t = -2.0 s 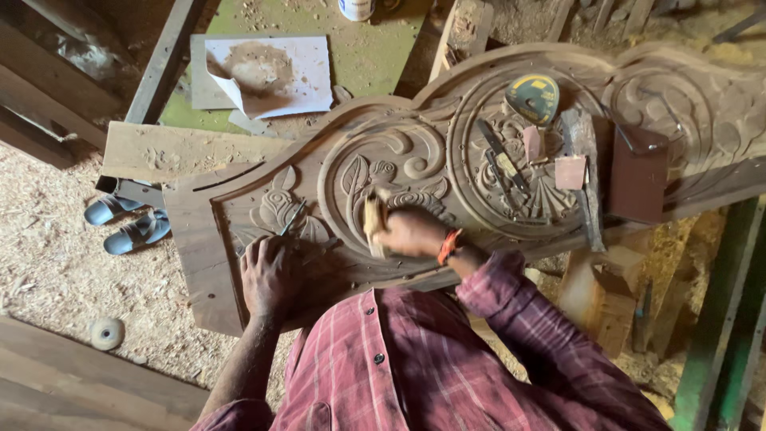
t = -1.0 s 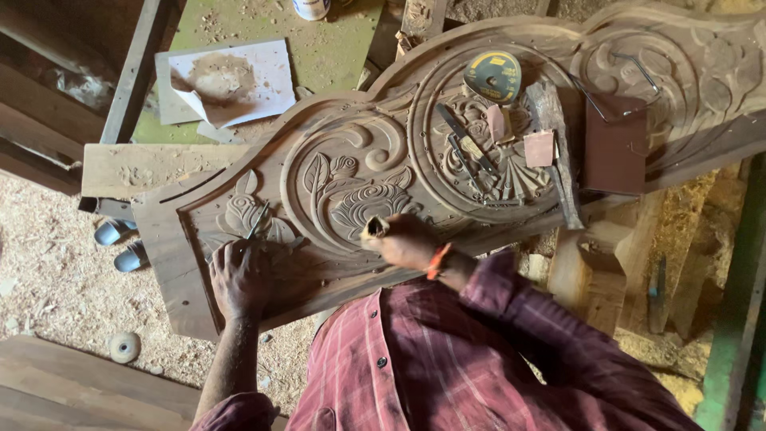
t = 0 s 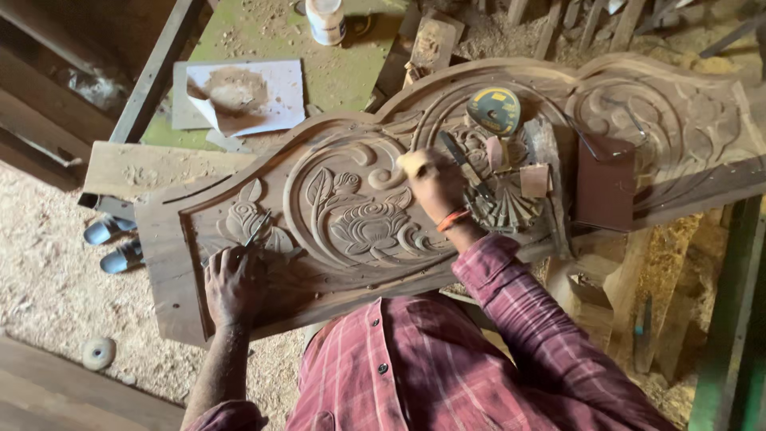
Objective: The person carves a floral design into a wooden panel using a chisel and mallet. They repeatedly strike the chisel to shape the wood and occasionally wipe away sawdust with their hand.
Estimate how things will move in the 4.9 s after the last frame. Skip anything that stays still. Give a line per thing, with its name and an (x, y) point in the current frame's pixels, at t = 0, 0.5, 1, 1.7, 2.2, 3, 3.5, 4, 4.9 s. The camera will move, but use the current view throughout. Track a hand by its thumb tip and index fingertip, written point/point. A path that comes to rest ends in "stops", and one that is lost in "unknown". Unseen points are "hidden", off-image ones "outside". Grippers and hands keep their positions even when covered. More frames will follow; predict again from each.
pale fibrous hand brush: (414, 165) (413, 196) (442, 195) (465, 226) (462, 216) (348, 222) (317, 186) (326, 164) (319, 146)
left hand: (257, 261)/(253, 245) (254, 260)/(253, 250) (253, 258)/(248, 250) (247, 256)/(245, 247) (236, 250)/(232, 239) (226, 252)/(221, 237) (234, 266)/(227, 236) (238, 271)/(232, 248) (255, 273)/(240, 254)
right hand: (411, 160)/(406, 159) (402, 209)/(407, 202) (428, 188)/(430, 183) (450, 232)/(450, 228) (453, 215)/(454, 218) (327, 230)/(330, 222) (302, 190)/(310, 197) (304, 178)/(307, 177) (302, 144)/(309, 143)

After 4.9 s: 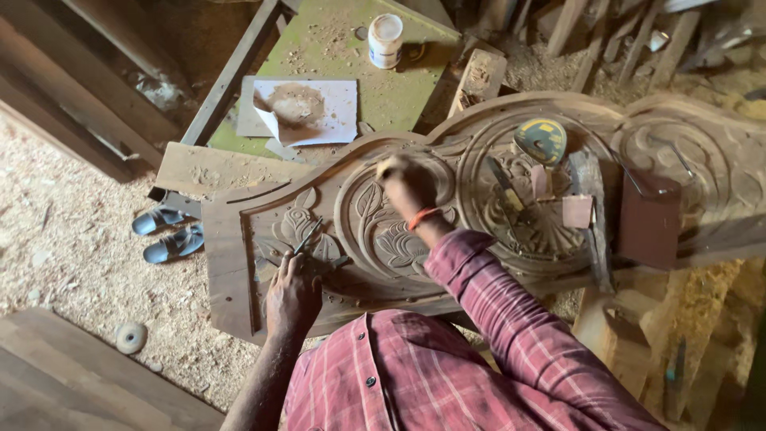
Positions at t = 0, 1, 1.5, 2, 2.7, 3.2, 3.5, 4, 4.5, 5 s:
pale fibrous hand brush: (389, 169) (387, 262) (502, 218) (453, 264) stops
dark wooden stick mallet: (596, 219) (596, 219) (596, 219) (596, 219) (595, 211) (601, 202) (547, 185) (463, 149) (444, 149) (436, 156)
thin metal chisel: (306, 238) (306, 238) (306, 238) (303, 243) (317, 217) (367, 179) (381, 160) (388, 164) stops
left hand: (320, 279)/(309, 259) (315, 273)/(308, 252) (278, 258)/(274, 249) (298, 250)/(295, 258) (321, 237)/(315, 219) (372, 194)/(365, 190) (371, 167)/(372, 163) stops
right hand: (379, 165)/(385, 166) (403, 281)/(410, 276) (506, 230)/(510, 224) (558, 218)/(572, 205) (579, 236)/(611, 221) (584, 221)/(587, 223) (532, 216)/(541, 205) (447, 184)/(463, 169) (430, 178)/(453, 144) (421, 179)/(453, 148)

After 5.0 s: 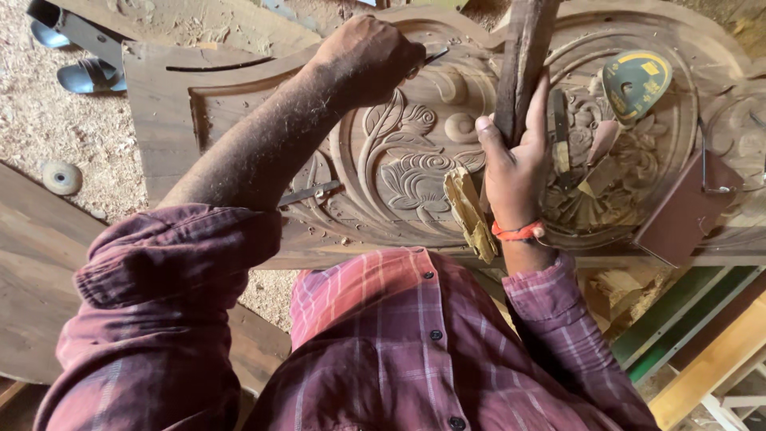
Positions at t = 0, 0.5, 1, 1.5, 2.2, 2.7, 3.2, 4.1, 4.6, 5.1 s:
dark wooden stick mallet: (519, 90) (484, 115) (547, 108) (580, 100) (612, 83) (589, 77) (678, 82) (723, 84) (660, 82) (667, 81)
thin metal chisel: (429, 59) (427, 52) (430, 47) (430, 43) (424, 38) (423, 42) (421, 39) (419, 39) (417, 41) (412, 39)
left hand: (399, 71)/(407, 62) (385, 72)/(397, 58) (387, 68)/(404, 57) (390, 64)/(404, 51) (383, 61)/(391, 53) (384, 64)/(395, 51) (382, 66)/(395, 51) (377, 68)/(391, 53) (374, 69)/(391, 48) (371, 70)/(384, 56)
right hand: (485, 123)/(544, 77) (459, 134)/(499, 71) (486, 106)/(508, 75) (506, 99)/(550, 58) (506, 94)/(556, 52) (462, 116)/(506, 51) (484, 97)/(535, 39) (483, 93)/(547, 36) (476, 112)/(515, 36) (504, 85)/(544, 25)

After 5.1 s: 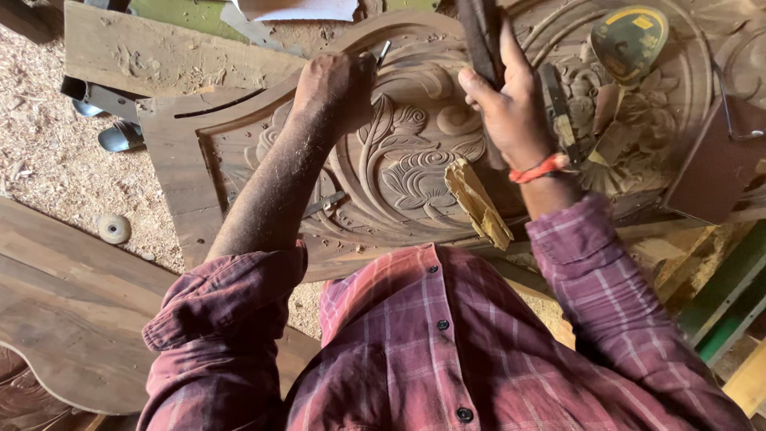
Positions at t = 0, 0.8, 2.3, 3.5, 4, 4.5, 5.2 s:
dark wooden stick mallet: (485, 62) (480, 55) (452, 60) (426, 63) (451, 40) (438, 41) (432, 45)
thin metal chisel: (379, 57) (383, 60) (373, 63) (370, 67) (366, 70) stops
left hand: (350, 92)/(360, 77) (356, 92)/(365, 78) (351, 98)/(360, 82) (354, 100)/(358, 85) (351, 111)/(352, 96) stops
right hand: (467, 83)/(497, 20) (462, 74)/(506, 4) (442, 83)/outside (449, 115)/(448, 37) (453, 92)/(468, 16) (447, 87)/(465, 13) (436, 77)/outside

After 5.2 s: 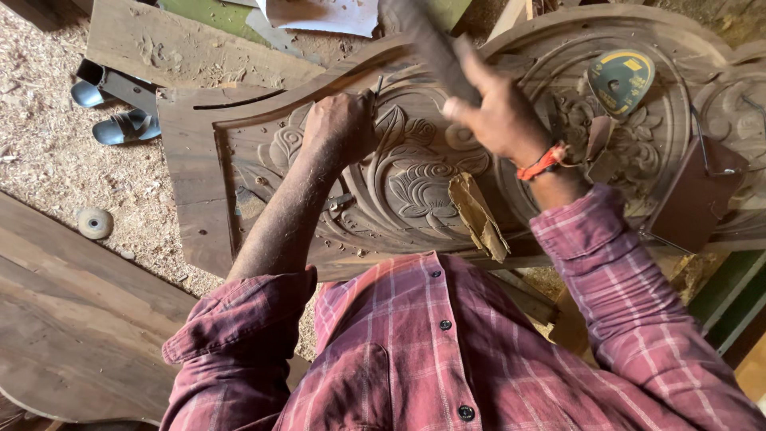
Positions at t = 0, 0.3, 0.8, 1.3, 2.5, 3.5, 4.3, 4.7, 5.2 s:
dark wooden stick mallet: (445, 69) (453, 58) (414, 88) (433, 68) (392, 86) (391, 97) (541, 195) (521, 204) (537, 230)
thin metal chisel: (376, 91) (374, 95) (368, 95) (365, 95) (354, 104) (339, 115) (363, 174) (393, 105) (455, 83)
left hand: (361, 123)/(362, 112) (362, 123)/(364, 109) (354, 121)/(356, 111) (357, 123)/(353, 115) (351, 125)/(347, 119) (349, 137)/(341, 131) (373, 185)/(368, 174) (398, 112)/(401, 95) (445, 76)/(449, 79)
right hand: (444, 99)/(474, 20) (454, 95)/(478, 26) (452, 138)/(447, 77) (441, 113)/(438, 35) (437, 128)/(421, 61) (448, 138)/(416, 70) (527, 211)/(530, 203) (512, 217)/(511, 211) (514, 247)/(525, 243)

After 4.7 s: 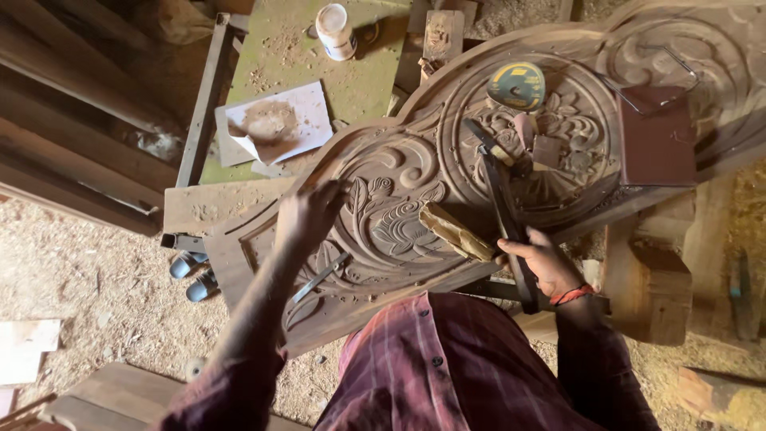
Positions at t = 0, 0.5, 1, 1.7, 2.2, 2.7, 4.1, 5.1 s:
dark wooden stick mallet: (507, 227) (526, 244) (504, 211) (441, 186) (461, 188) (457, 189) (462, 187) (457, 183)
thin metal chisel: (343, 192) (401, 158) (415, 162) (419, 163) (422, 157) (421, 155) (417, 148) (413, 147)
left hand: (349, 195)/(347, 183) (390, 157)/(396, 157) (399, 159)/(406, 160) (401, 156)/(401, 158) (400, 151)/(399, 153) (398, 150)/(398, 152) (390, 150)/(395, 152) (386, 153)/(391, 149)
right hand: (503, 241)/(505, 237) (509, 267)/(522, 260) (474, 240)/(495, 234) (416, 213)/(451, 192) (435, 199)/(462, 185) (438, 196)/(467, 184) (453, 186)/(488, 171) (435, 180)/(457, 171)

